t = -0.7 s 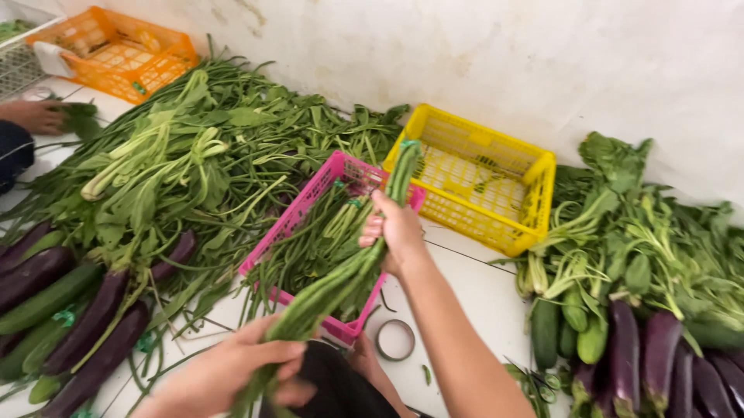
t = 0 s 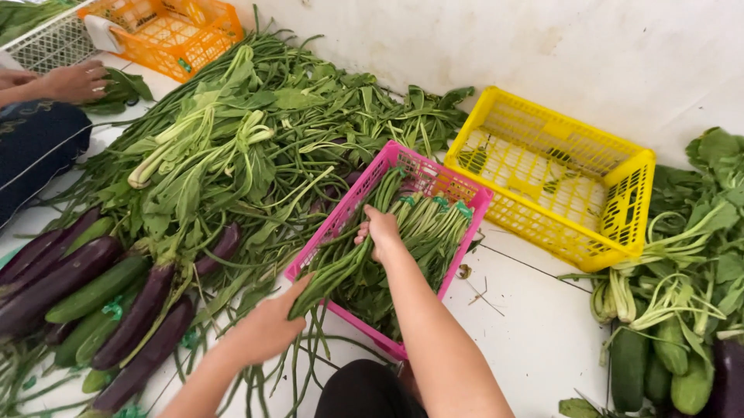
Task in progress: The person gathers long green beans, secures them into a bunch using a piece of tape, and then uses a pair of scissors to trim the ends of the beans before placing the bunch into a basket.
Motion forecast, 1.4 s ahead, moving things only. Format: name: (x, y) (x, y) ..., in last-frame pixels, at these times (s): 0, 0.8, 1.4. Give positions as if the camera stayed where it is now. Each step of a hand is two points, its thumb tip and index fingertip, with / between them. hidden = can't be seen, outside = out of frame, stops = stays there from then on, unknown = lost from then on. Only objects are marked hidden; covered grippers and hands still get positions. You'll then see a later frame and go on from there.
left hand: (302, 322)/(311, 270) (329, 331)/(318, 274) (477, 406)/(488, 373)
right hand: (367, 208)/(369, 212) (338, 231)/(356, 224) (494, 384)/(480, 373)

